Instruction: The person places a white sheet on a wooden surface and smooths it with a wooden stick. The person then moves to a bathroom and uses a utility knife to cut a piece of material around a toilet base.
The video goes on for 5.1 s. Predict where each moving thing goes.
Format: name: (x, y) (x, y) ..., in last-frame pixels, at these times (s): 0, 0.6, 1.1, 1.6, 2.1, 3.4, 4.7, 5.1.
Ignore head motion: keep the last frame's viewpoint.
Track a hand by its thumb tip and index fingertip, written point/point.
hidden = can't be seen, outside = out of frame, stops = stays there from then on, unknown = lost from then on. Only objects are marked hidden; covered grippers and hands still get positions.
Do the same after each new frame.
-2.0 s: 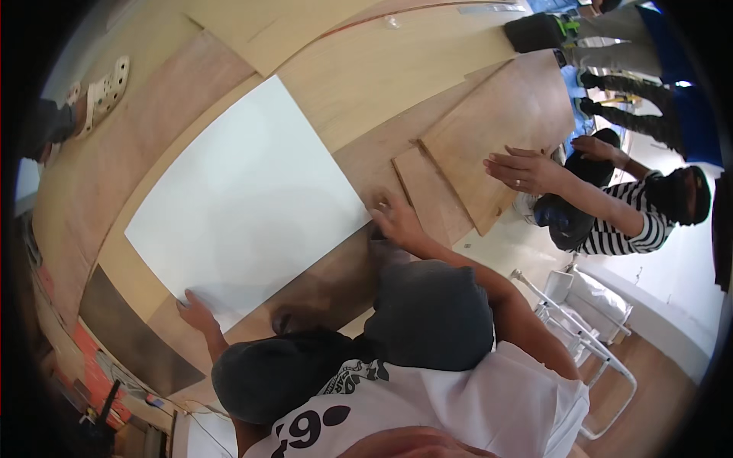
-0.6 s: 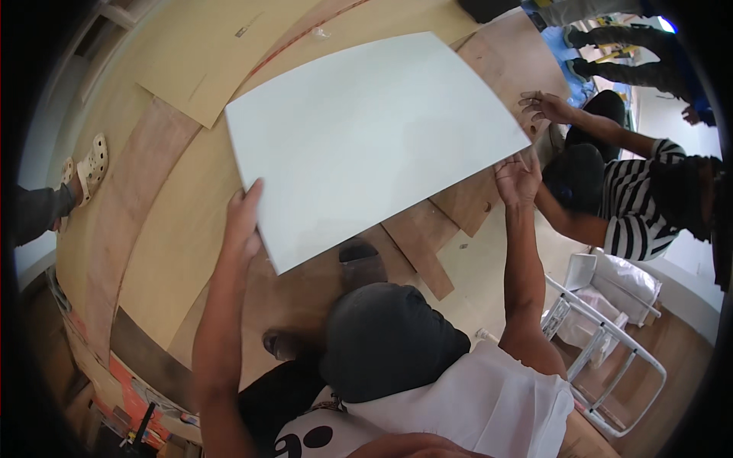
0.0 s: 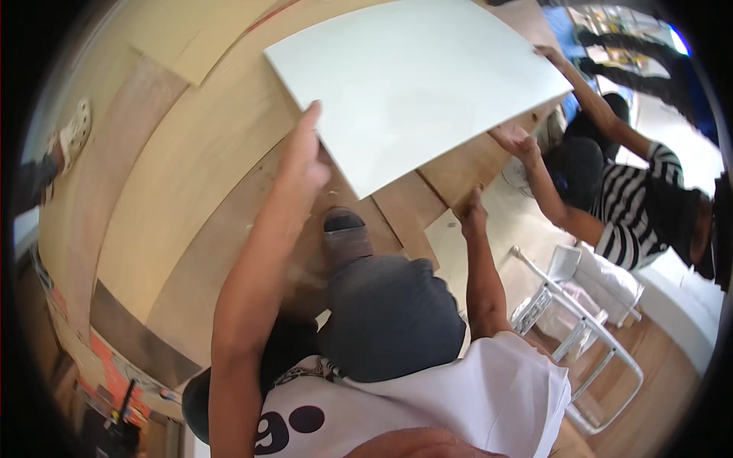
white laminated panel: (412, 86) (502, 44) (540, 70) stops
plywood panel with hinge holes: (470, 169) (414, 131) (360, 118) (298, 143) (195, 225) (193, 237) stops
white laminate sheet with dark back: (140, 341) (140, 341) (140, 341) (140, 341) (140, 341) (140, 350) (136, 343) (131, 357)
left hand: (318, 102)/(332, 109) (360, 47)/(408, 72) (285, 157)/(311, 157) (222, 218)/(228, 213) (164, 303)/(169, 301) (171, 331)/(153, 326) (156, 317)/(140, 312) (148, 355)/(138, 345)
right hand: (474, 192)/(464, 195) (407, 230)/(407, 205) (338, 205)/(322, 199) (478, 150)/(454, 142) (305, 223)/(298, 222) (405, 158)/(402, 136) (416, 195)/(422, 174) (383, 204)/(388, 185)

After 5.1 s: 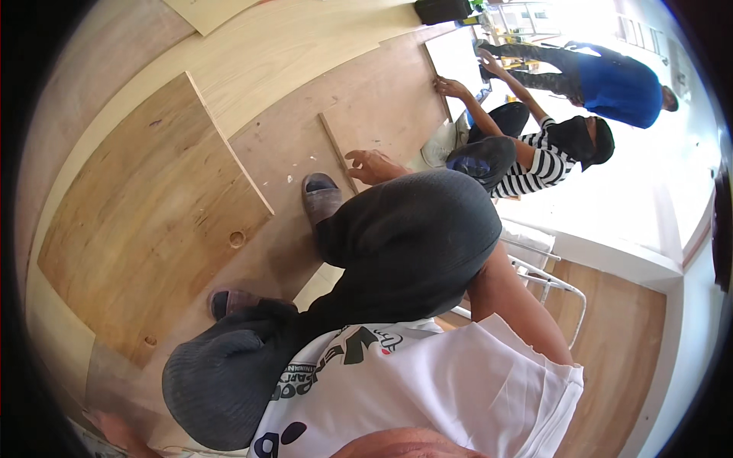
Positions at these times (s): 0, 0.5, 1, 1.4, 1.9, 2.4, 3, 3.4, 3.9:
white laminate sheet with dark back: (87, 416) hidden hidden (75, 402) (77, 177) (80, 185) (121, 171) (119, 156) (108, 98)
right hand: (350, 172)/(349, 157) (338, 177)/(333, 161) (265, 119)/(247, 102) (107, 112)/(106, 120) outside outside/(165, 11) outside (217, 7)/outside outside

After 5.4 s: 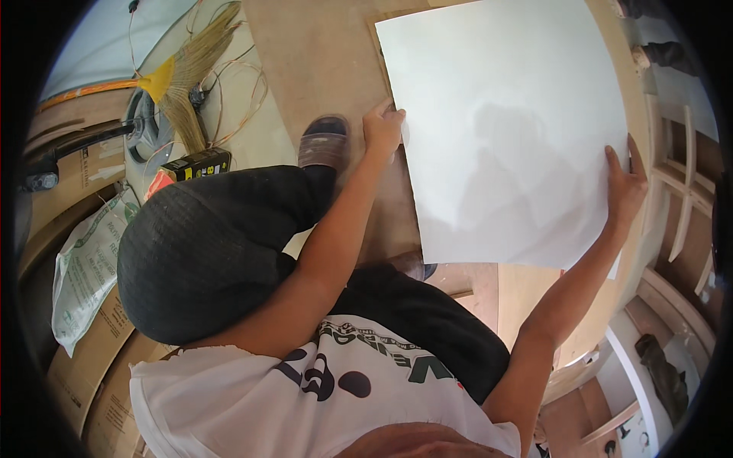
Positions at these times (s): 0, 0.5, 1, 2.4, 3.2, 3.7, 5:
white laminate sheet with dark back: (504, 137) (482, 162) (496, 167) (500, 128) (463, 162) (471, 115) (497, 114)
left hand: (404, 113)/(397, 101) (395, 73)/(385, 57) (400, 92)/(387, 74) (402, 104)/(382, 88) (391, 98)/(385, 94) (371, 78)/(369, 74) (376, 69)/(358, 57)

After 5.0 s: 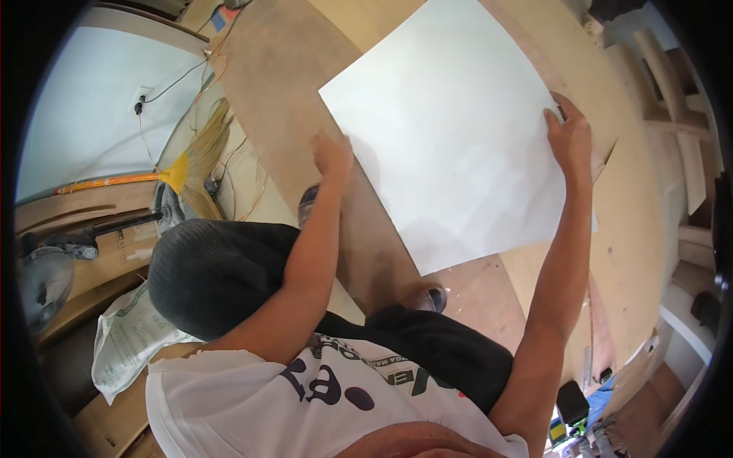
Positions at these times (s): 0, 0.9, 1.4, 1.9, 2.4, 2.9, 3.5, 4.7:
white laminate sheet with dark back: (452, 137) (457, 129) (449, 122) (441, 147) (437, 148) (443, 160) (441, 147) (443, 145)
left hand: (346, 134)/(330, 128) (329, 78)/(326, 73) (315, 88)/(310, 84) (366, 178)/(366, 179) (362, 175)/(361, 175) (370, 188)/(365, 185) (371, 183)/(367, 180) (369, 39)/(360, 34)
right hand: (551, 111)/(555, 94) (539, 113)/(544, 96) (539, 102)/(546, 86) (516, 100)/(516, 92) (528, 105)/(530, 96) (544, 124)/(543, 107) (583, 228)/(587, 221) (490, 231)/(489, 232)

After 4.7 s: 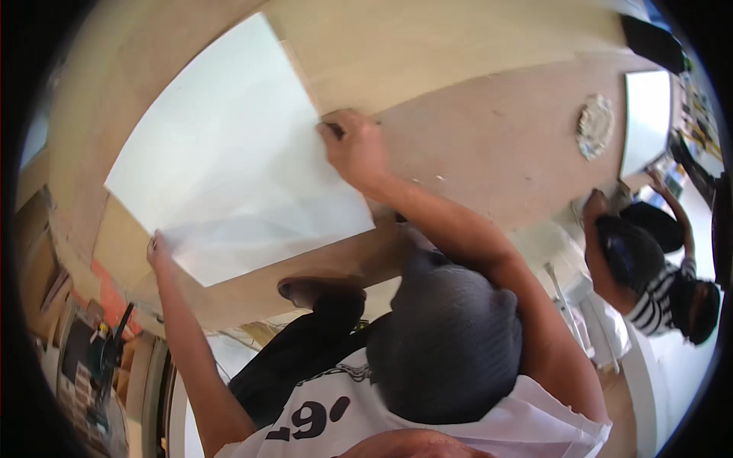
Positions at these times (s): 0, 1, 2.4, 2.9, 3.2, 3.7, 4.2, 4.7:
white laminate sheet with dark back: (235, 160) (244, 151) (238, 158) (238, 159) (239, 160) (243, 162) (249, 181) (238, 179)
flat wooden stick: outside outside outside outside outside outside (249, 160) (272, 224)
left hand: (157, 233)/(156, 234) (177, 237)/(182, 241) (218, 269)/(225, 264) (222, 270)/(228, 265) (228, 267)/(226, 263) (238, 264)/(239, 259) (240, 260)/(240, 255) (220, 287)/(220, 280)
right hand: (321, 129)/(325, 125) (568, 197)/(565, 195) (617, 163)/(603, 156) (632, 160)/(615, 152) (608, 141)/(624, 154) (617, 140)/(631, 130) (310, 231)/(254, 233) (296, 238)/(269, 239)

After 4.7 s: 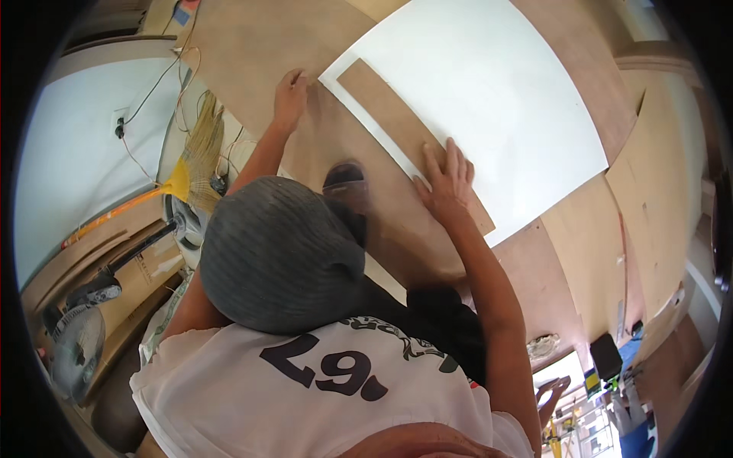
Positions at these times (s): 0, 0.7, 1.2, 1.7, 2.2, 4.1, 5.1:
flat wooden stick: (415, 140) (394, 146) (420, 84) (448, 70) (471, 64) (459, 8) (376, 146)
left hand: (307, 74)/(307, 72) (237, 111)/(247, 109) (305, 79)/(307, 76) (327, 80)/(329, 80) (330, 86)/(331, 85) (364, 4)/outside (329, 94)/(330, 83)
right hand: (427, 174)/(427, 148) (416, 187)/(409, 168) (424, 136)/(425, 113) (441, 101)/(446, 79) (456, 88)/(465, 70) (461, 26)/(455, 8) (370, 166)/(363, 141)

